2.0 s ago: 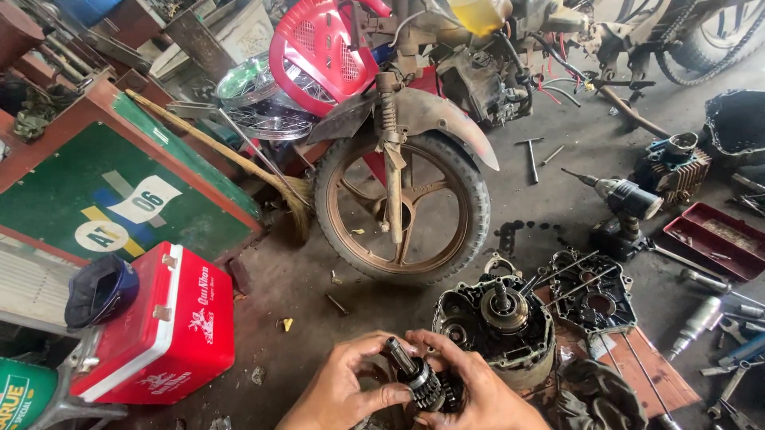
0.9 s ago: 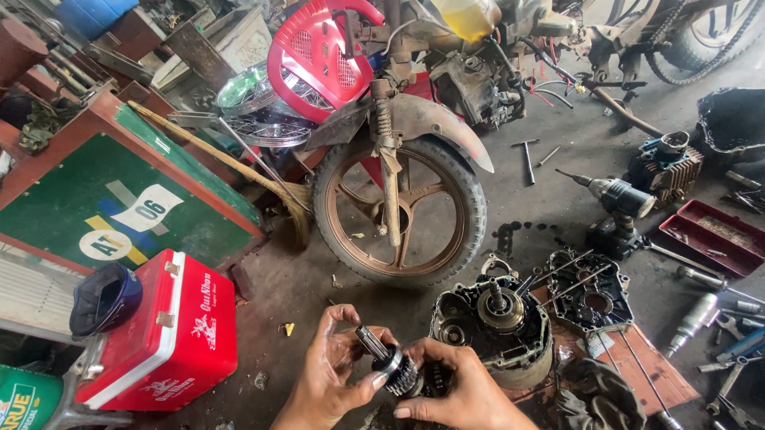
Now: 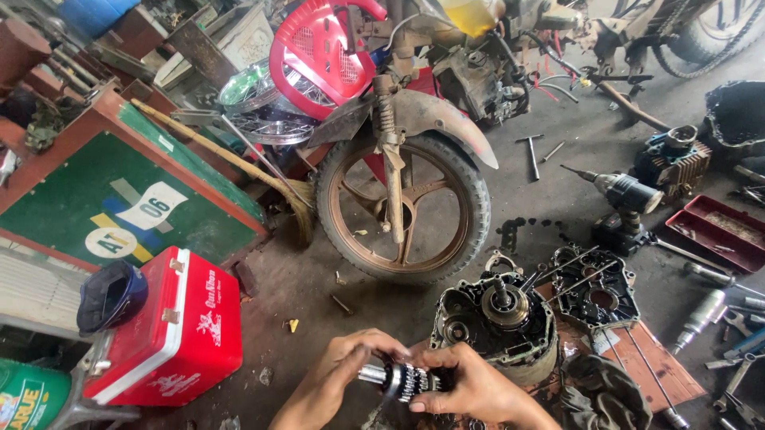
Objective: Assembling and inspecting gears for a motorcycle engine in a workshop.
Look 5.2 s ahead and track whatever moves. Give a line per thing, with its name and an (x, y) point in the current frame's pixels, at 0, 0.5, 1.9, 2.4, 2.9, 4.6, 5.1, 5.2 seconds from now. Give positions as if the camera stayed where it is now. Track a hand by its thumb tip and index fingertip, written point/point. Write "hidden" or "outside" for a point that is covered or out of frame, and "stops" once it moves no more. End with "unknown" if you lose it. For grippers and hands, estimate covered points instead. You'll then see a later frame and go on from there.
transmission shaft with gears: (404, 381) (402, 401) (376, 362) (386, 348) (394, 347) (560, 304) (661, 325) (663, 323)
ball bearing: (391, 380) (385, 401) (356, 355) (371, 337) (381, 338) hidden hidden hidden
left hand: (369, 348)/(399, 358) (370, 338)/(394, 393) (313, 311)/(353, 307) (377, 378)/(368, 297) (385, 375)/(367, 290) (507, 337)/(514, 332) unknown
right hand: (418, 409)/(407, 379) (412, 425)/(400, 405) (402, 389)/(392, 360) (411, 386)/(407, 352) (421, 374)/(400, 360) (592, 308)/(584, 280) (642, 332)/(647, 303) (648, 335)/(656, 299)

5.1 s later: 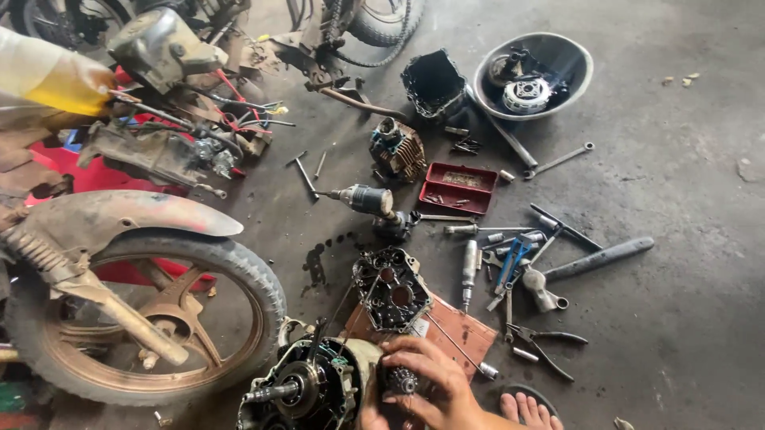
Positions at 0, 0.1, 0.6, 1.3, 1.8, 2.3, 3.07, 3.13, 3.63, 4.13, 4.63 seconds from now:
transmission shaft with gears: (402, 381) (406, 372) (416, 348) (598, 312) (629, 305) (624, 299) (597, 310) (601, 304) (612, 301) (527, 335) (450, 362)
small steel gear: hidden hidden hidden hidden hidden hidden hidden hidden hidden (433, 378) (387, 383)
right hand: (390, 401)/(383, 364) (400, 392)/(392, 350) (407, 369)/(408, 331) (483, 414)/(492, 398) (488, 422)/(492, 402) (486, 422)/(488, 400) (485, 418)/(490, 398) (483, 416)/(489, 398) (483, 416)/(491, 399) (538, 335)/(521, 322) (460, 370)/(438, 349)

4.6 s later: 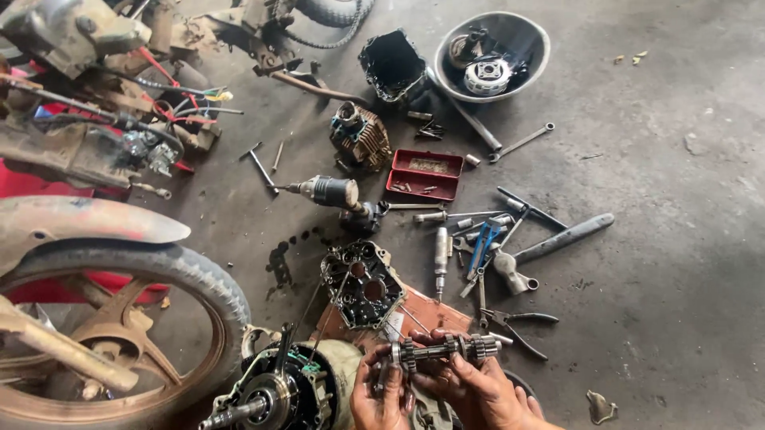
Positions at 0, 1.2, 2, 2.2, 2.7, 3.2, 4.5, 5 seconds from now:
transmission shaft with gears: (445, 350) (417, 359) (417, 366) (423, 372) (427, 376) (432, 382) (441, 364) (441, 365)
small steel gear: (380, 375) (365, 373) (365, 364) (366, 364) (365, 368) (368, 371) (393, 386) (394, 388)
ball bearing: (396, 355) (382, 349) (390, 342) (392, 343) (390, 345) (393, 352) (418, 367) (420, 367)
left hand: (398, 371)/(387, 351) (381, 367)/(372, 342) (385, 356)/(381, 336) (388, 357)/(386, 337) (386, 359)/(383, 339) (384, 367)/(384, 341) (421, 389)/(417, 367) (423, 391)/(419, 367)
right hand: (456, 359)/(433, 338) (458, 367)/(428, 350) (437, 393)/(427, 356) (443, 382)/(422, 357) (444, 382)/(430, 363) (447, 368)/(428, 369) (456, 349)/(435, 348) (458, 351)/(437, 349)

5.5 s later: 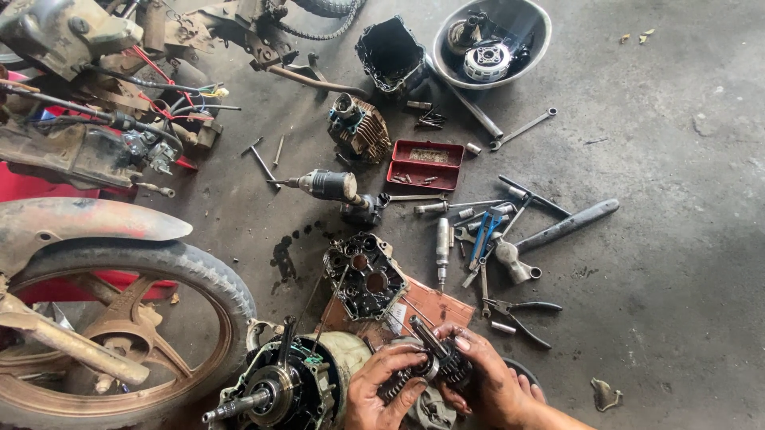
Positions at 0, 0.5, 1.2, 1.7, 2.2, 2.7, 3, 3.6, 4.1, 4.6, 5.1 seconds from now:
transmission shaft with gears: (443, 356) (443, 353) (447, 354) (444, 354) (431, 350) (425, 349) (415, 347) (407, 346) (425, 336) stops
small steel gear: (394, 385) (393, 380) (398, 382) (398, 383) (386, 375) (376, 371) (365, 368) (372, 374) (372, 373) (378, 369) (390, 376)
ball bearing: (421, 360) (421, 357) (427, 361) (427, 361) (414, 359) (404, 355) (390, 348) (371, 349) (366, 346) (394, 347) (410, 348)
left hand: (425, 384)/(424, 362) (421, 381)/(422, 359) (427, 383)/(428, 361) (426, 385)/(425, 362) (409, 378)/(414, 356) (396, 369)/(397, 352) (384, 362)/(384, 347) (355, 355)/(366, 342) (351, 358)/(379, 334) (397, 363)/(394, 347) (427, 375)/(389, 335)
right hand: (461, 341)/(437, 342) (462, 339)/(437, 339) (462, 342)/(438, 342) (460, 342)/(436, 343) (445, 352)/(428, 336) (452, 327)/(415, 333) (449, 304)/(400, 334) (434, 305)/(381, 338) (438, 324)/(410, 323) (429, 322)/(410, 325) (433, 321)/(415, 329)

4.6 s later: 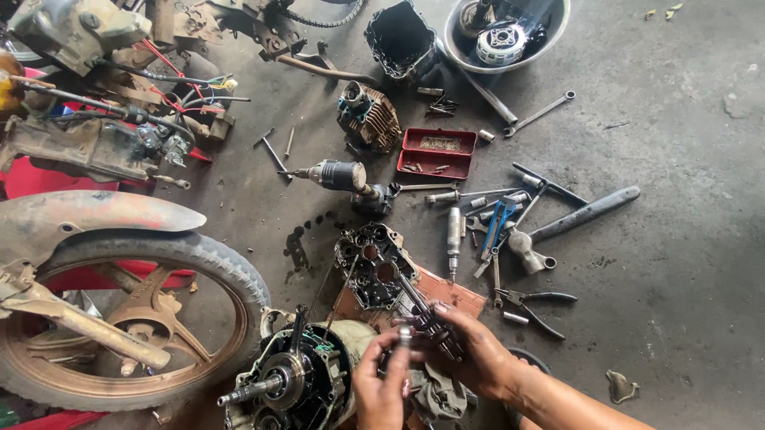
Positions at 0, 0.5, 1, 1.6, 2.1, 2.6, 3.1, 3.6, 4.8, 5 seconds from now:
transmission shaft with gears: (434, 322) (437, 324) (459, 319) (456, 338) (444, 342) (451, 338) (455, 343) (458, 339) (456, 344) (455, 344)
small steel gear: (388, 360) (400, 367) (383, 365) (381, 373) (373, 365) (345, 368) (355, 380) (366, 379) (375, 375) (376, 381)
ball bearing: (404, 338) (420, 339) (445, 338) (453, 360) hidden hidden hidden hidden hidden hidden
left hand: (407, 353)/(405, 338) (437, 367)/(399, 326) (414, 377)/(373, 328) (400, 394)/(363, 326) (353, 371)/(362, 324) (322, 374)/(339, 339) (331, 373)/(351, 343) (350, 370)/(362, 352) (349, 367)/(373, 353) (363, 371)/(375, 353)
right hand: (439, 314)/(421, 317) (443, 312)/(425, 320) (467, 308)/(444, 310) (460, 325)/(441, 334) (445, 358)/(435, 334) (457, 338)/(444, 329) (466, 330)/(444, 329) (469, 326)/(447, 329) (466, 332)/(445, 334) (464, 333)/(445, 335)

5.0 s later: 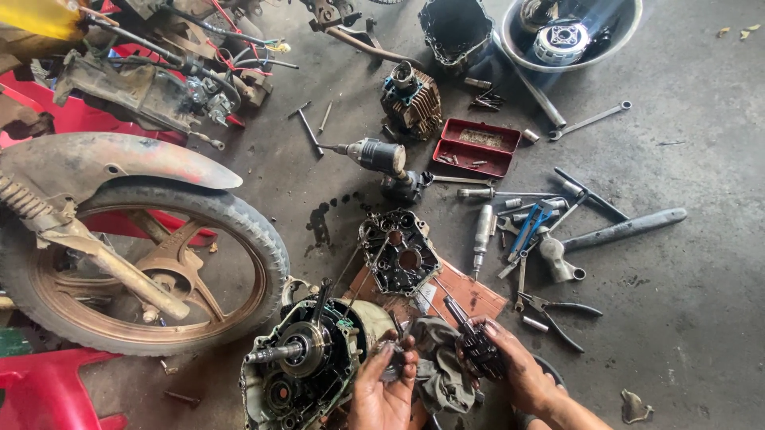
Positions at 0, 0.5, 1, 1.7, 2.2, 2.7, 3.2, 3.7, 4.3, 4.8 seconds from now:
transmission shaft with gears: (475, 338) (478, 338) (479, 337) (472, 337) (465, 328) (449, 340) (435, 350) (423, 359) (437, 365) (437, 365)
small steel gear: (392, 361) (387, 360) (390, 363) (391, 364) (386, 364) (387, 369) outside outside outside outside
left hand: (382, 349)/(394, 334) (365, 345)/(391, 333) (374, 350)/(386, 338) (374, 356)/(384, 345) (369, 356)/(378, 345) (369, 360)/(381, 347) (424, 423)/(425, 417) outside outside outside
right hand: (487, 328)/(465, 327) (489, 325)/(465, 326) (491, 324)/(466, 326) (486, 324)/(461, 324) (465, 345)/(458, 320) (436, 367)/(430, 346) (434, 373)/(424, 347) (421, 376)/(412, 349) (433, 361)/(426, 337) (340, 415)/(321, 386)

